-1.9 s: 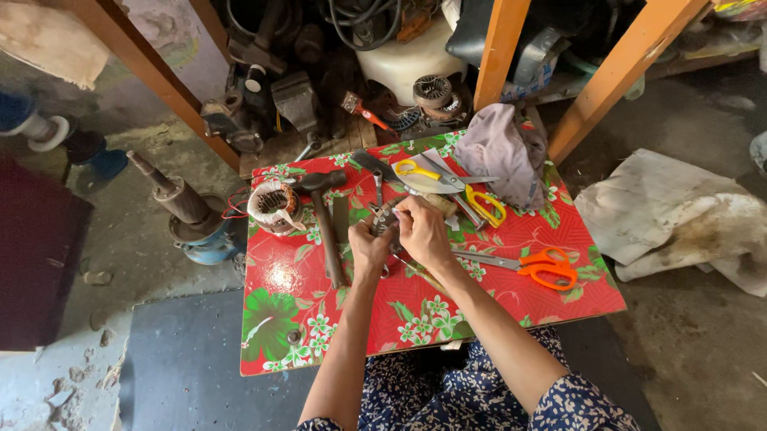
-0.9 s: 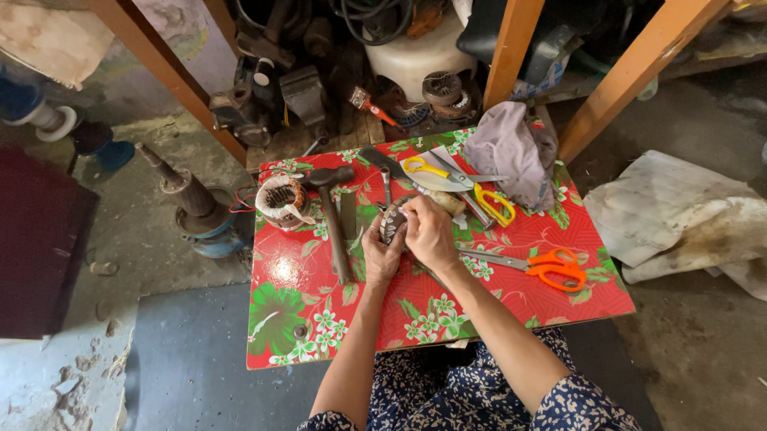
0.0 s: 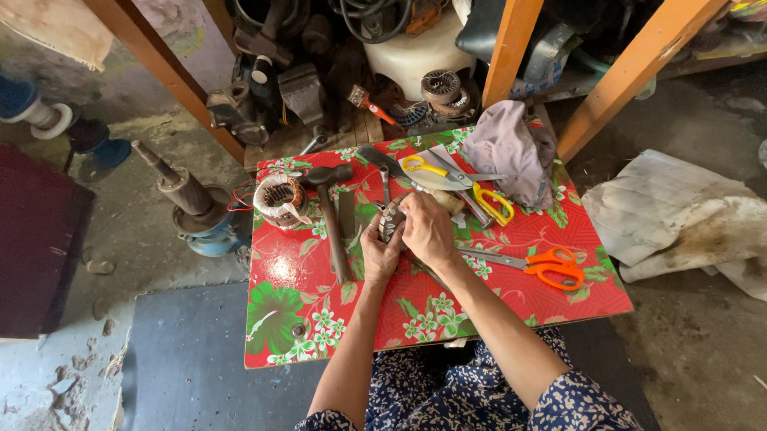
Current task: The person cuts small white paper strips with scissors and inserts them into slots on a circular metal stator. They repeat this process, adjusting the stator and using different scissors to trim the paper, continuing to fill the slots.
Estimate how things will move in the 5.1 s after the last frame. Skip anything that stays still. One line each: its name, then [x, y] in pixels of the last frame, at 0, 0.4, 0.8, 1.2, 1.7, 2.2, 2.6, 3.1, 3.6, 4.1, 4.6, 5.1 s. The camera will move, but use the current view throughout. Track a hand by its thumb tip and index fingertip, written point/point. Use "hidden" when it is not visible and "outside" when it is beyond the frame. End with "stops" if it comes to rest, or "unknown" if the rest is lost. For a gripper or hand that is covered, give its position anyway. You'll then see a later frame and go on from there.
right hand: [409, 208]/[408, 206] [406, 211]/[405, 210] [402, 210]/[402, 206] [396, 220]/[391, 193] [397, 221]/[391, 204] [398, 222]/[388, 201] [400, 220]/[390, 198] [399, 219]/[390, 194] [400, 215]/[409, 210] [408, 212]/[410, 213] stops

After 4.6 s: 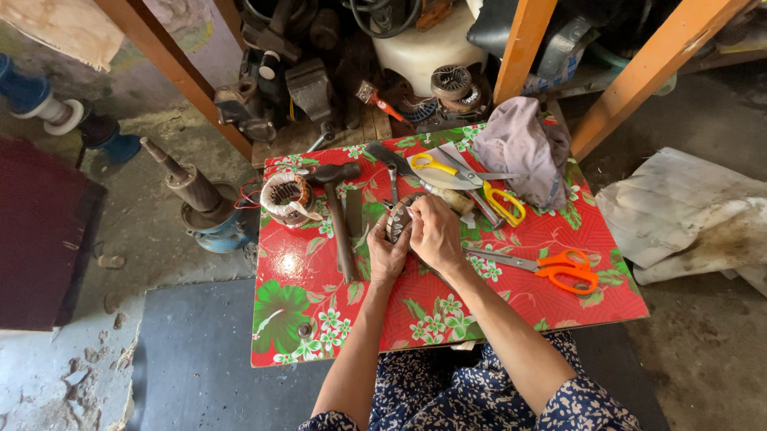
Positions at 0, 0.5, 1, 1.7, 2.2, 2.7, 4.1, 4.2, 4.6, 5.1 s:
left hand: [412, 227]/[405, 214] [410, 226]/[405, 212] [412, 223]/[407, 211] [411, 223]/[407, 213] [413, 224]/[408, 212] [411, 224]/[406, 211] [413, 222]/[405, 208] [413, 222]/[407, 209] [405, 224]/[384, 199] [417, 249]/[403, 240]
right hand: [417, 213]/[418, 213] [413, 209]/[415, 211] [408, 218]/[398, 191] [404, 219]/[398, 190] [401, 219]/[398, 191] [405, 221]/[394, 194] [471, 183]/[468, 180] [468, 204]/[467, 203] [475, 226]/[472, 214] [444, 253]/[451, 239]

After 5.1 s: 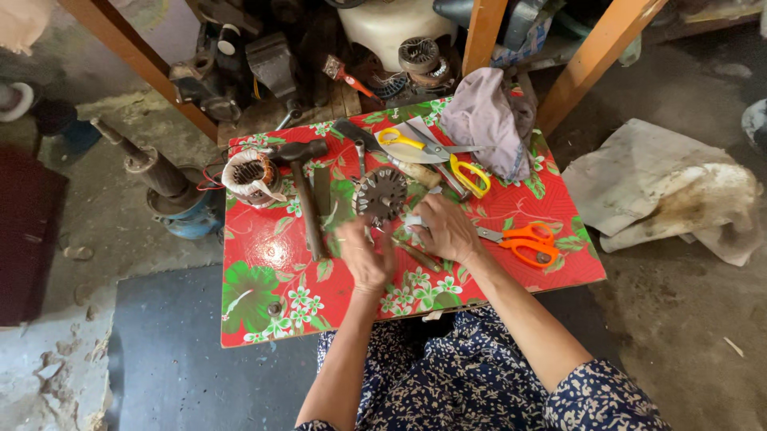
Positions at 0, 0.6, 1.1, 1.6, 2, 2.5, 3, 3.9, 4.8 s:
small white paper strip: [413, 221] [414, 221] [415, 228] [420, 207] [420, 218] [415, 219] [414, 222] [410, 224] [387, 181]
left hand: [383, 225]/[370, 216] [418, 240]/[417, 226] [418, 234]/[410, 213] [414, 224]/[412, 213] [410, 219]/[410, 220] [407, 218]/[406, 220] [409, 216]/[410, 216] [409, 220]/[408, 224] [377, 207]/[350, 191]
right hand: [413, 229]/[419, 214] [418, 228]/[419, 214] [429, 223]/[426, 214] [427, 211]/[427, 201] [421, 228]/[418, 210] [416, 230]/[414, 211] [418, 226]/[417, 219] [418, 233]/[415, 219] [389, 184]/[388, 182]

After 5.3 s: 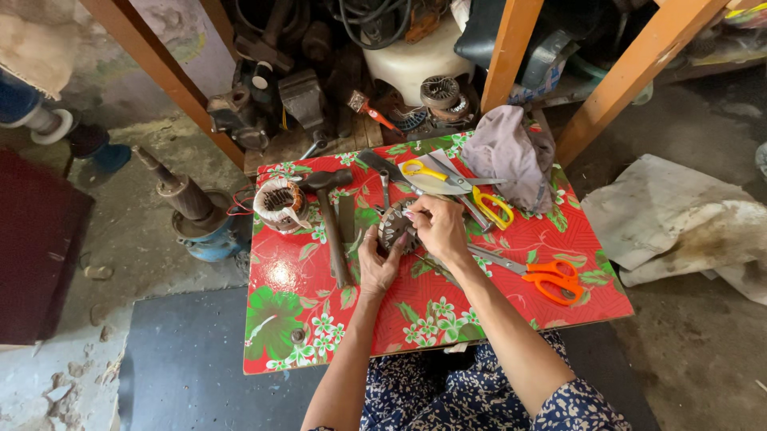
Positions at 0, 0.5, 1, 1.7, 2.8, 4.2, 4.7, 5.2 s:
left hand: [404, 238]/[392, 234] [402, 236]/[388, 236] [402, 235]/[388, 238] [399, 235]/[388, 236] [399, 235]/[389, 236] [401, 237]/[390, 238] [355, 231]/[370, 219] [359, 227]/[372, 223]
right hand: [412, 213]/[412, 208] [412, 209]/[414, 208] [409, 207]/[409, 210] [402, 213]/[409, 206] [397, 221]/[389, 189] [417, 200]/[408, 174] [463, 233]/[460, 228] [440, 260]/[441, 242]

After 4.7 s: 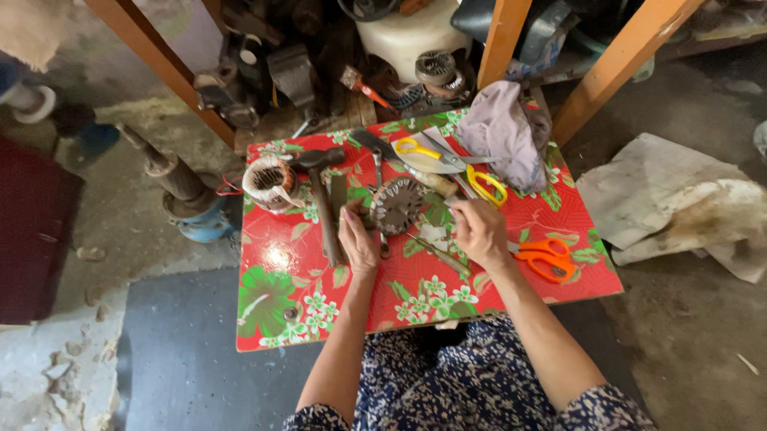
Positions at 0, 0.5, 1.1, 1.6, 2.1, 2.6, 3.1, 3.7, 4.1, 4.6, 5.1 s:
left hand: [348, 210]/[362, 198] [351, 207]/[365, 202] [350, 213]/[360, 213] [432, 231]/[423, 211] [430, 224]/[431, 227] [427, 225]/[427, 230] [432, 224]/[433, 229] [434, 228]/[431, 229] [433, 228]/[431, 231] [433, 230]/[433, 225] [405, 197]/[387, 156]
right hand: [458, 212]/[455, 207] [434, 239]/[435, 221] [444, 225]/[446, 220] [450, 213]/[445, 203] [443, 233]/[440, 216] [435, 240]/[432, 218] [442, 234]/[438, 227] [441, 236]/[440, 233] [438, 241]/[437, 231] [442, 233]/[439, 230] [442, 230]/[441, 228]

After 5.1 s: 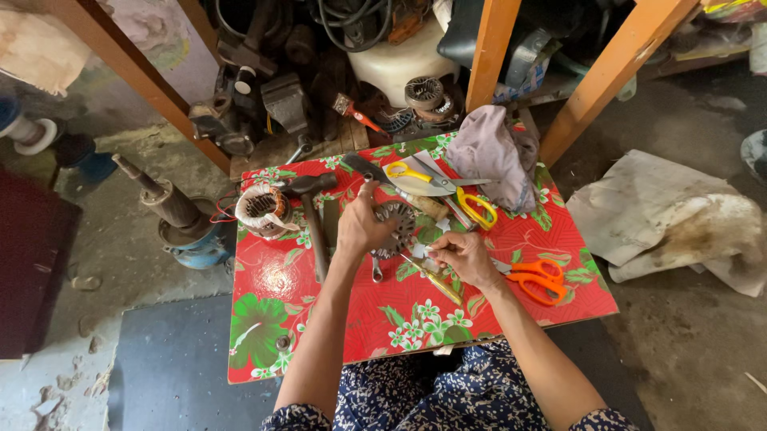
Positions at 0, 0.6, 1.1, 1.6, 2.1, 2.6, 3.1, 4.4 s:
small white paper strip: [421, 250] [420, 249] [420, 249] [418, 250] [419, 251] [420, 229] [389, 224] [385, 219]
left hand: [394, 222]/[375, 183] [397, 219]/[385, 179] [387, 216]/[372, 162] [395, 222]/[354, 182] [396, 233]/[372, 220] [394, 234]/[379, 230] stops
right hand: [432, 253]/[430, 250] [431, 253]/[430, 251] [430, 253]/[430, 251] [428, 254]/[430, 253] [427, 254]/[426, 249] [423, 234]/[422, 229] [393, 221]/[392, 220] [393, 218]/[392, 215]

